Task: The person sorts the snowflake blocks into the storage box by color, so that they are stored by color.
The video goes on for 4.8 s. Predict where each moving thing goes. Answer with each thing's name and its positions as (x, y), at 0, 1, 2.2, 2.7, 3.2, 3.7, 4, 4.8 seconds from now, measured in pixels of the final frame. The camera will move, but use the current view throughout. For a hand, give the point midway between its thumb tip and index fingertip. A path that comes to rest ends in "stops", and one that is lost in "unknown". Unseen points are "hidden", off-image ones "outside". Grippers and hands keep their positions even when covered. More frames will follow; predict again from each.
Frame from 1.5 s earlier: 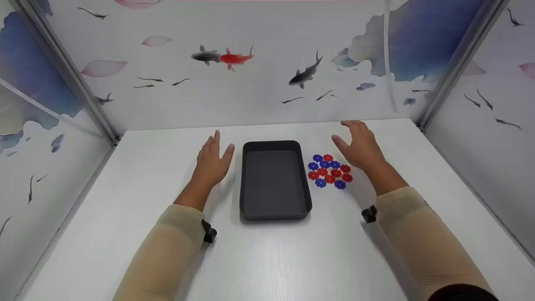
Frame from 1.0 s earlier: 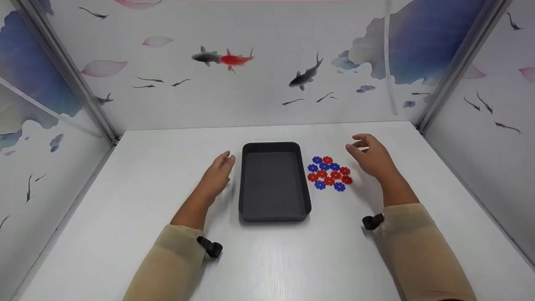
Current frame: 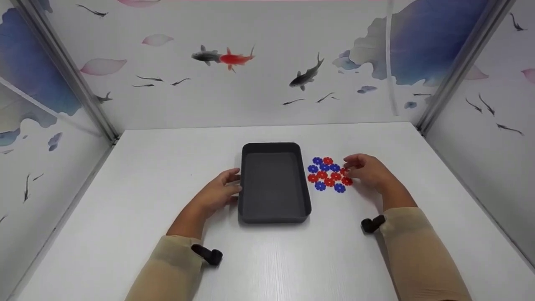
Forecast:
red snowflake block: (344, 171) (347, 167) (264, 141) (252, 151) (251, 157) stops
right hand: (347, 169) (349, 160) (269, 138) (258, 145) (259, 153) (259, 152) (260, 150) (289, 134)

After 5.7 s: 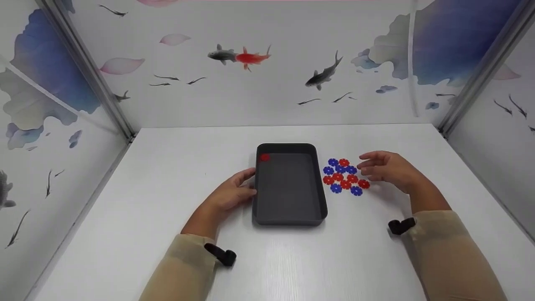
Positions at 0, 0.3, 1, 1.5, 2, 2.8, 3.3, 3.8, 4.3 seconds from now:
red snowflake block: (364, 184) (364, 184) (363, 183) (369, 184) (349, 166) (291, 146) (280, 147) (275, 154) (275, 157)
right hand: (363, 166) (365, 175) (364, 181) (368, 180) (349, 162) (296, 140) (286, 141) (284, 150) (285, 153)

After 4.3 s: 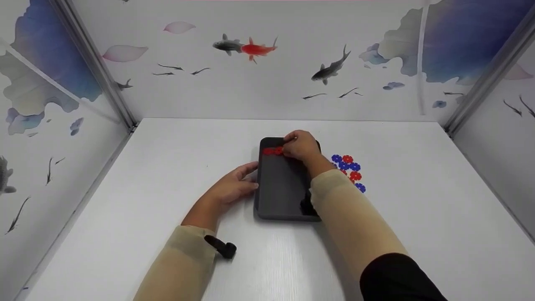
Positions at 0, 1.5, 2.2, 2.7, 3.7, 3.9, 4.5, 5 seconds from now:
red snowflake block: (348, 159) (348, 159) (348, 159) (347, 159) (349, 152) (344, 147) (313, 141) (292, 142)
right hand: (288, 147) (334, 135) (351, 152) (351, 157) (352, 147) (349, 143) (320, 137) (298, 136)

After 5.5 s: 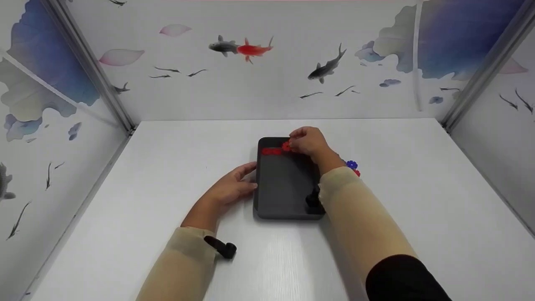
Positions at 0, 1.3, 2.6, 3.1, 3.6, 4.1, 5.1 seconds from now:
red snowflake block: (357, 173) (357, 173) (357, 173) (357, 173) (354, 173) (356, 175) (331, 155)
right hand: (294, 142) (295, 142) (351, 154) (357, 165) (358, 171) (358, 173) (335, 151)

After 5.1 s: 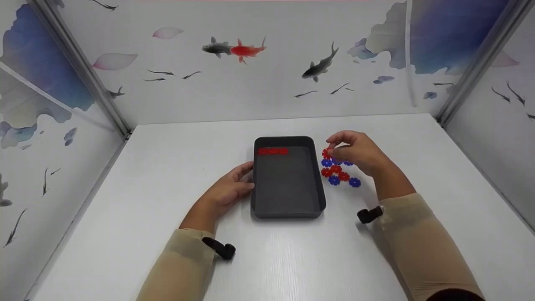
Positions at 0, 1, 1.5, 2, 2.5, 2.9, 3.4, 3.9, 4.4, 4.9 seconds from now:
red snowflake block: (327, 153) (292, 148) stops
right hand: (330, 149) (299, 143) (301, 142) (301, 143) (299, 137) (315, 133) (341, 154) (347, 169) (345, 174) (345, 173)

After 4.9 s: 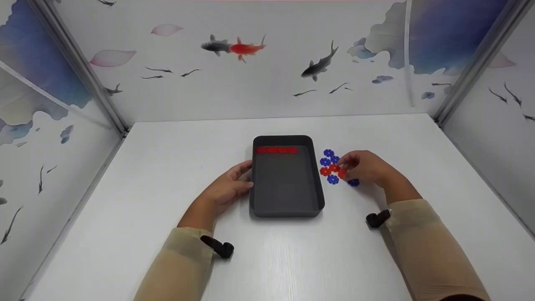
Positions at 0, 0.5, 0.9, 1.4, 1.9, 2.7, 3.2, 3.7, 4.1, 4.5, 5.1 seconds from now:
red snowflake block: (342, 173) (340, 167) (317, 154) (277, 140) (263, 144) (263, 157) stops
right hand: (344, 173) (343, 160) (323, 147) (282, 134) (269, 138) (271, 151) (270, 143) (294, 128) (324, 141) (338, 151) (339, 163)

